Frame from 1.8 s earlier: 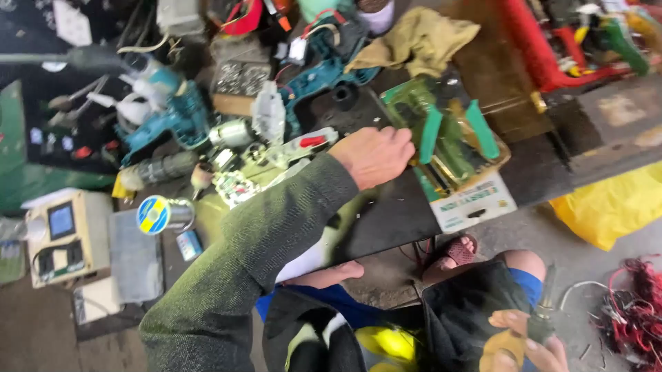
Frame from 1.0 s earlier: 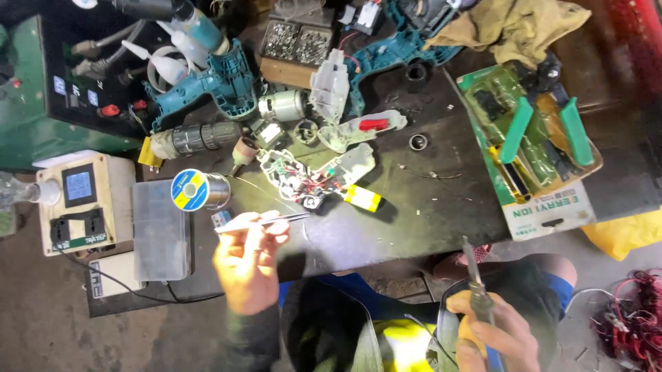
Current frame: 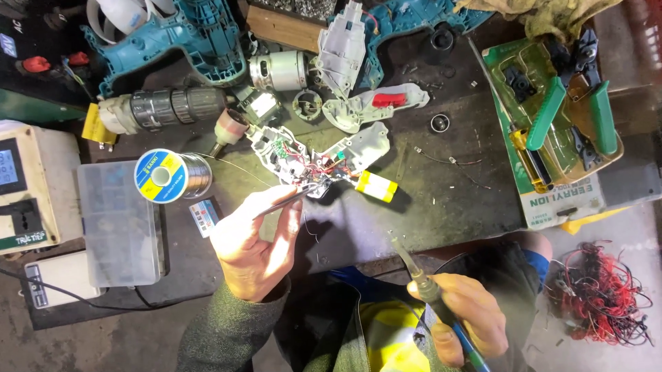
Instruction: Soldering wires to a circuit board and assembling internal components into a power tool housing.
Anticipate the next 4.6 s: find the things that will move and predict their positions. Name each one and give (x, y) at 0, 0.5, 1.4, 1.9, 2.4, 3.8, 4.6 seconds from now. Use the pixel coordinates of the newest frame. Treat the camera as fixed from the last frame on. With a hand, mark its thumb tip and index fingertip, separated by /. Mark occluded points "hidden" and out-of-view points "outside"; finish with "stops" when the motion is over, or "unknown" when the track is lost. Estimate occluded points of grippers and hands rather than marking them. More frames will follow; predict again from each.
blue-handled soldering iron: (429, 291) (374, 260) (376, 248) (383, 245) (385, 244) (371, 241) (366, 239)
metal tweezers: (281, 204) (280, 203) (278, 206) (297, 208) (303, 212) (293, 211) (290, 211)
small green circuit board with wires: (279, 149) (279, 149) (279, 149) (279, 149) (279, 149) (282, 163) (280, 168)
left hand: (294, 200)/(290, 185) (293, 199)/(289, 185) (285, 205)/(277, 192) (310, 202)/(305, 190) (315, 207)/(314, 192) (299, 208)/(305, 190) (295, 209)/(293, 195)
right hand: (441, 325)/(449, 297) (377, 273)/(381, 258) (380, 263)/(383, 244) (386, 260)/(388, 242) (388, 259)/(390, 242) (372, 252)/(377, 241) (367, 249)/(369, 241)

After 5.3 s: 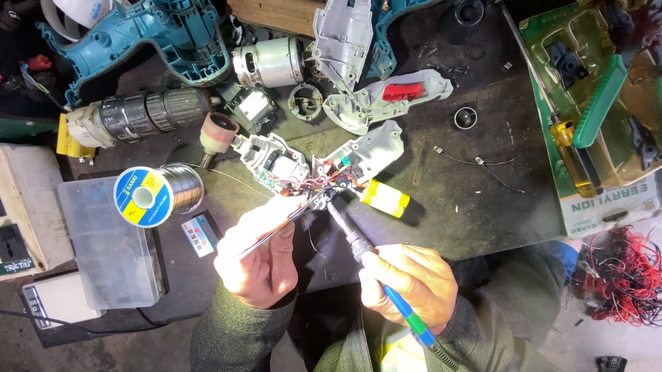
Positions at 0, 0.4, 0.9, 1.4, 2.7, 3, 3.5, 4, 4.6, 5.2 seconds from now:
blue-handled soldering iron: (366, 255) (365, 255) (366, 254) (380, 268) (404, 268) (405, 267) (403, 265) (412, 277) (450, 279) (435, 290)
metal tweezers: (275, 228) (275, 229) (276, 229) (271, 229) (270, 249) (269, 240) (238, 243) hidden hidden (270, 190)
small green circuit board with wires: (265, 179) (265, 181) (266, 180) (266, 179) (268, 190) (270, 194) (266, 189) (267, 200) (267, 200) hidden
left hand: (282, 223)/(280, 210) (283, 224)/(282, 210) (283, 222)/(283, 206) (281, 228)/(264, 224) (281, 245)/(278, 228) (273, 243)/(275, 226) (260, 239)/(243, 225) (315, 347)/(335, 337) (241, 274)/(237, 254) (280, 197)/(278, 175)
right hand: (369, 266)/(367, 260) (369, 265)/(366, 261) (369, 266)/(368, 260) (384, 281)/(388, 274) (416, 283)/(416, 267) (419, 283)/(420, 266) (416, 281)/(418, 264) (406, 301)/(426, 288) (456, 313)/(471, 292) (449, 316)/(451, 296)

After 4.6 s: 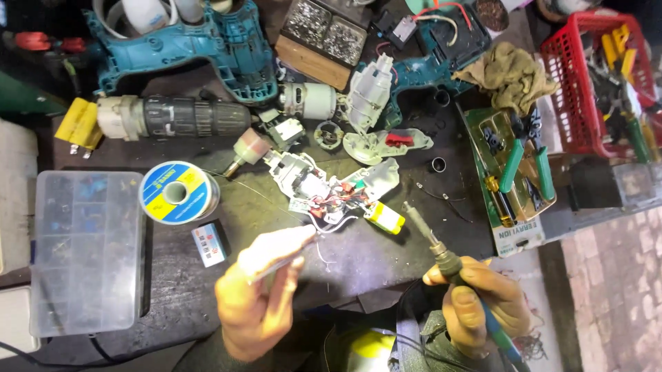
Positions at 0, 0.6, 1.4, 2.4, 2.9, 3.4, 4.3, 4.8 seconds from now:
blue-handled soldering iron: (451, 269) (439, 279) (427, 280) (366, 268) (363, 265) (364, 266) (386, 276) (389, 226)
metal tweezers: hidden (343, 183) (342, 185) (310, 207) (312, 202) (310, 203) (306, 206) (295, 208)
left hand: (295, 261)/(298, 240) (350, 189)/(352, 172) (350, 190)/(350, 173) (326, 202)/(324, 194) (327, 202)/(325, 195) (326, 205)/(323, 194) (318, 212)/(311, 199) (308, 209)/(304, 214)
right hand: (457, 294)/(467, 276) (453, 296)/(450, 284) (440, 299)/(439, 286) (360, 281)/(366, 274) (356, 280)/(361, 272) (357, 283)/(361, 274) (384, 287)/(392, 284) (343, 253)/(380, 244)

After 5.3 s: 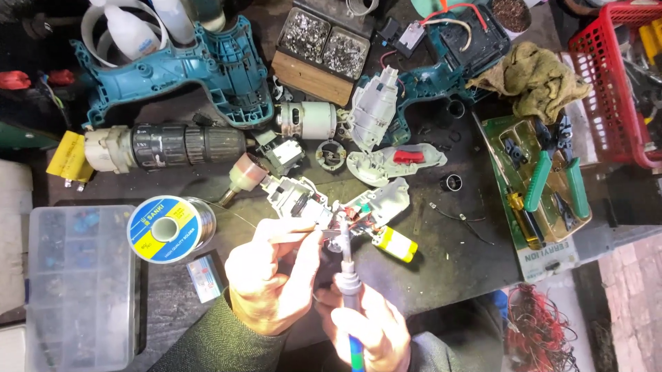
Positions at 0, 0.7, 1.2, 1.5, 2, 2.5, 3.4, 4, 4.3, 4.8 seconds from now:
blue-handled soldering iron: (349, 286) (376, 302) (377, 297) (375, 294) (373, 292) (375, 293) (378, 291) (376, 292) (376, 293) (377, 300)
metal tweezers: (303, 236) (303, 240) (302, 241) (296, 243) (296, 243) (299, 244) (292, 252) (295, 246) (295, 245) (293, 252)
left hand: (314, 237)/(288, 241) (308, 243)/(270, 255) (308, 241)/(275, 254) (311, 241)/(284, 237) (312, 240)/(298, 228) (314, 240)/(301, 230) (304, 252)/(290, 242) (307, 241)/(295, 237) (308, 240)/(296, 235) (302, 252)/(290, 249)
right hand: (315, 307)/(341, 315) (377, 321)/(392, 314) (373, 312)/(381, 310) (371, 311)/(381, 308) (368, 310)/(378, 305) (370, 313)/(380, 308) (378, 311)/(383, 304) (376, 310)/(382, 305) (375, 313)/(381, 306) (382, 322)/(389, 313)

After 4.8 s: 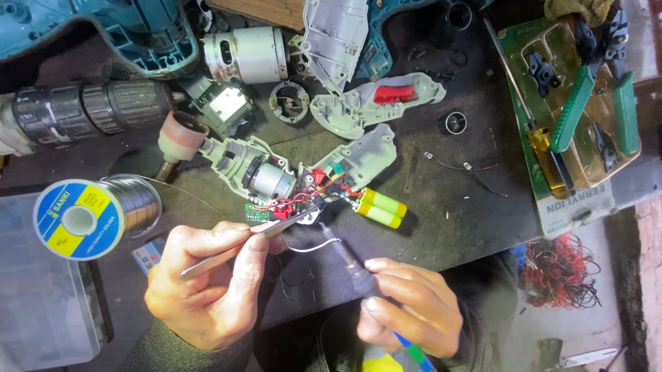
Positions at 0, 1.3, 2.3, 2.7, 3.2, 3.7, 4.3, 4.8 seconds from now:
blue-handled soldering iron: (364, 284) (368, 271) stops
metal tweezers: (248, 242) (241, 235) (247, 235) (246, 237) (247, 240) (255, 246) (255, 253) (255, 254)
left hand: (262, 240)/(243, 239) (256, 232)/(241, 234) (256, 233)/(238, 238) (256, 236)/(240, 241) (256, 239)/(239, 244) (262, 248)/(244, 248) (266, 253)/(248, 245) (267, 252)/(250, 251)
right hand: (371, 309)/(378, 301) (370, 305)/(375, 290) stops

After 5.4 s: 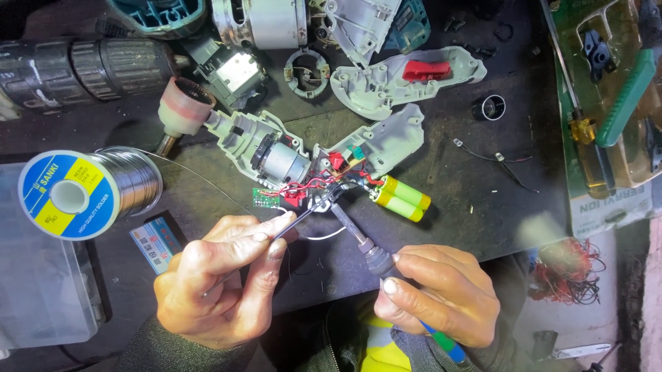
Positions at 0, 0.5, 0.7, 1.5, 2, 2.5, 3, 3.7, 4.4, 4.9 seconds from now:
blue-handled soldering iron: (382, 265) (382, 264) (382, 263) (380, 263) (379, 263) (378, 263) (389, 271) (459, 192) (293, 175) (283, 177)
metal tweezers: (264, 246) (268, 246) (268, 247) (271, 244) (275, 244) (275, 244) (277, 241) (269, 244) (250, 249) (256, 246)
left hand: (278, 241)/(261, 238) (281, 242)/(267, 241) (285, 244)/(266, 241) (287, 244)/(273, 243) (287, 246)/(272, 249) (286, 246)/(272, 251) (285, 247)/(273, 251) (254, 276)/(261, 279) (226, 298)/(256, 279) (235, 288)/(260, 271)
right hand: (378, 299)/(391, 285) (378, 294)/(392, 284) (377, 289)/(392, 282) (377, 291)/(392, 284) (376, 293)/(389, 283) (374, 294)/(389, 283) (389, 298)/(407, 289) (495, 193)/(497, 160) (269, 179)/(292, 182) (261, 183)/(278, 190)

